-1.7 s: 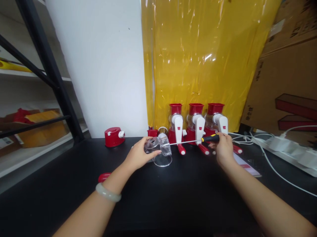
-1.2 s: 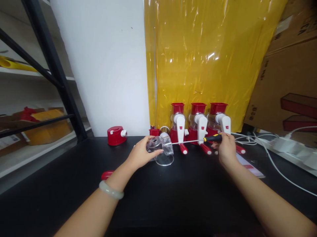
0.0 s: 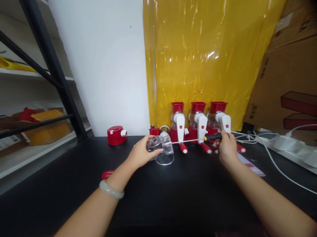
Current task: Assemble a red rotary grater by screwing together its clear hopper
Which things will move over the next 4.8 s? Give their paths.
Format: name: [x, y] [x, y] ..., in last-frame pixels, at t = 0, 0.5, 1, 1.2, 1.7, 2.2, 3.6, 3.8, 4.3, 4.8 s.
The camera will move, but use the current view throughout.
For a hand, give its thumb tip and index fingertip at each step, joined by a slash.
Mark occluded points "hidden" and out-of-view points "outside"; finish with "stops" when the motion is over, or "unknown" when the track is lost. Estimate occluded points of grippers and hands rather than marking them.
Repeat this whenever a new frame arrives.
right hand: [220, 128]/[221, 133] [225, 132]/[219, 132] [227, 128]/[220, 134] [227, 128]/[220, 135] [222, 133]/[218, 131] [220, 131]/[220, 131] [220, 130]/[219, 131] [220, 129]/[219, 132] [227, 128]/[220, 133] [223, 132]/[219, 130]

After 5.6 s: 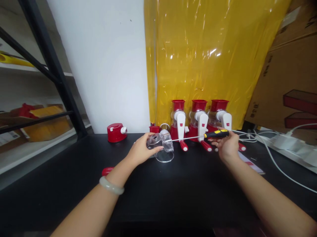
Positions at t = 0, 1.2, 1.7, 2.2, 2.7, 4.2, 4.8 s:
left hand: [162, 148]/[157, 136] [161, 149]/[154, 134] [161, 148]/[149, 137] [159, 140]/[147, 133] [140, 125]/[145, 132] [143, 129]/[147, 135] [144, 129]/[147, 135]
right hand: [230, 129]/[219, 128] [223, 129]/[221, 126] [227, 125]/[219, 127] [224, 130]/[219, 127] [222, 129]/[221, 130] [220, 128]/[222, 128] [227, 130]/[220, 129]

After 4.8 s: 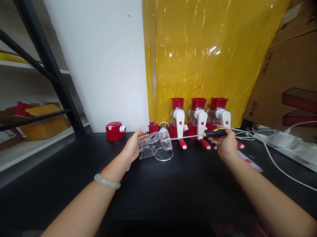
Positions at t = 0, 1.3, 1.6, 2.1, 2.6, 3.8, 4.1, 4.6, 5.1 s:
left hand: [143, 127]/[146, 134] [144, 126]/[146, 133] [144, 127]/[146, 133] [144, 127]/[146, 134] [146, 129]/[147, 134] [146, 130]/[146, 134] [148, 131]/[147, 133] stops
right hand: [226, 128]/[219, 127] [227, 124]/[219, 130] [225, 126]/[218, 128] [225, 124]/[217, 128] [219, 127]/[218, 127] [220, 124]/[219, 126] [228, 126]/[219, 128] [223, 122]/[220, 127] [220, 124]/[220, 127]

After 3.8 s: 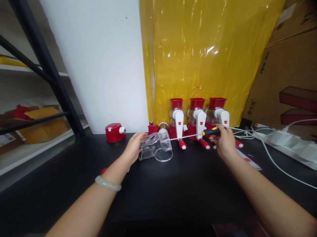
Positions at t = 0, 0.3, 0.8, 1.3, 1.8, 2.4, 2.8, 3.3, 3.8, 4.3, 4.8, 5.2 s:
right hand: [218, 124]/[218, 126] [227, 126]/[218, 127] [222, 121]/[219, 127] [219, 124]/[218, 126] [223, 128]/[218, 128] [220, 126]/[218, 128] [221, 128]/[217, 126] [220, 122]/[219, 128] [221, 128]/[217, 125] [225, 126]/[216, 127] [220, 124]/[218, 125] [224, 126]/[216, 126]

